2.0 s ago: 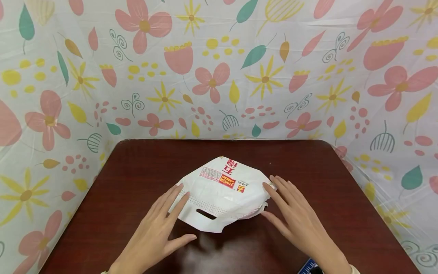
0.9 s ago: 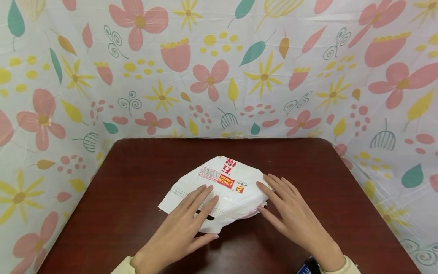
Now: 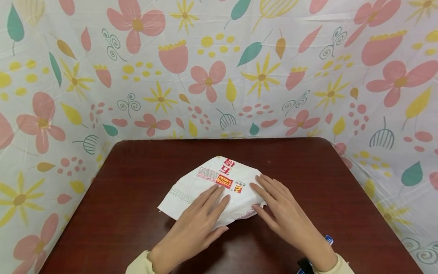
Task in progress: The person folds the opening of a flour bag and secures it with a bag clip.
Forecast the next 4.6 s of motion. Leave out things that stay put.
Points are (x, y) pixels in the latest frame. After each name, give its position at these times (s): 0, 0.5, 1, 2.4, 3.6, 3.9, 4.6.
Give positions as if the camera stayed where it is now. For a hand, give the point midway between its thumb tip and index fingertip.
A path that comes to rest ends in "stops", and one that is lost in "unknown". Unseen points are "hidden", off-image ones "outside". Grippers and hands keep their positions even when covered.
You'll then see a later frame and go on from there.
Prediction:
left hand: (235, 212) (242, 207) (241, 206) (239, 208) (225, 217) stops
right hand: (259, 196) (256, 196) (256, 196) (245, 205) (244, 211) stops

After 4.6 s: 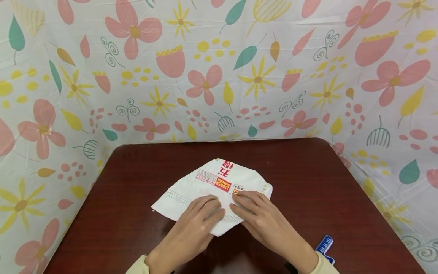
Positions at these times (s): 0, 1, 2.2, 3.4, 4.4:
left hand: (222, 219) (218, 213) (211, 195) (191, 174) (165, 156)
right hand: (243, 214) (241, 211) (246, 196) (254, 176) (257, 171)

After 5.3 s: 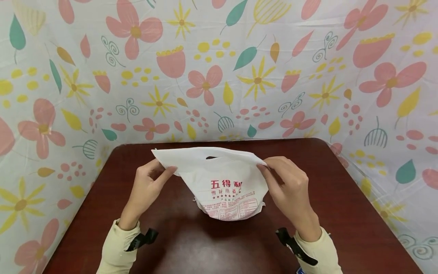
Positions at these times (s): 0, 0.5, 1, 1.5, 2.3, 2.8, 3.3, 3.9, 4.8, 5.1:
white flour bag with red print: (222, 183) (225, 179) (227, 177) (228, 177) (228, 174) stops
left hand: (184, 168) (188, 159) (190, 155) (191, 159) (191, 159) (191, 160) (182, 149) (193, 154) (215, 154) (225, 148)
right hand: (265, 167) (272, 161) (278, 157) (279, 160) (279, 155) (280, 158) stops

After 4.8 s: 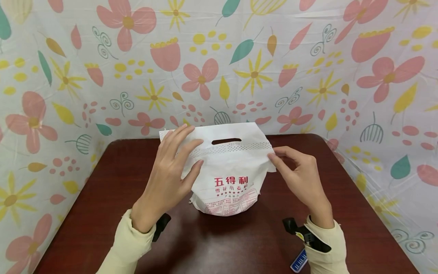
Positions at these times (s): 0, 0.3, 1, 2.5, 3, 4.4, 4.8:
left hand: (209, 152) (219, 146) (250, 136) (253, 138) (252, 140) (244, 157) (242, 158)

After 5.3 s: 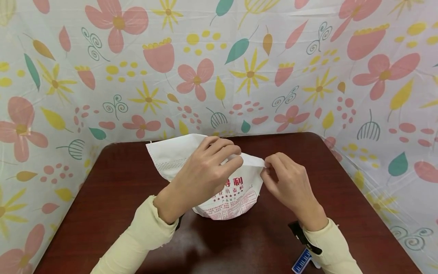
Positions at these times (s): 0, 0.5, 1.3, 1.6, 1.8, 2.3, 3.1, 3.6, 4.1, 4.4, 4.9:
left hand: (238, 161) (236, 163) (237, 161) (235, 156) (234, 158) (233, 165) (238, 171) (234, 171) (229, 166) stops
right hand: (274, 166) (273, 168) (269, 166) (268, 166) (268, 166) (269, 167) (262, 169) (252, 162) (248, 167) (247, 170) (246, 172)

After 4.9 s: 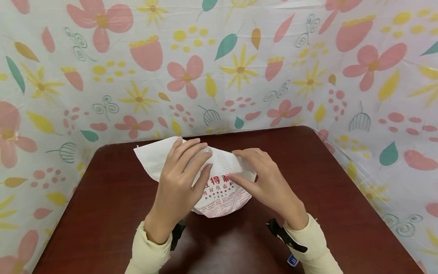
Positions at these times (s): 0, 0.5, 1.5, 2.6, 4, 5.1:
right hand: (237, 168) (235, 165) (241, 164) (252, 167) (259, 167) (252, 169)

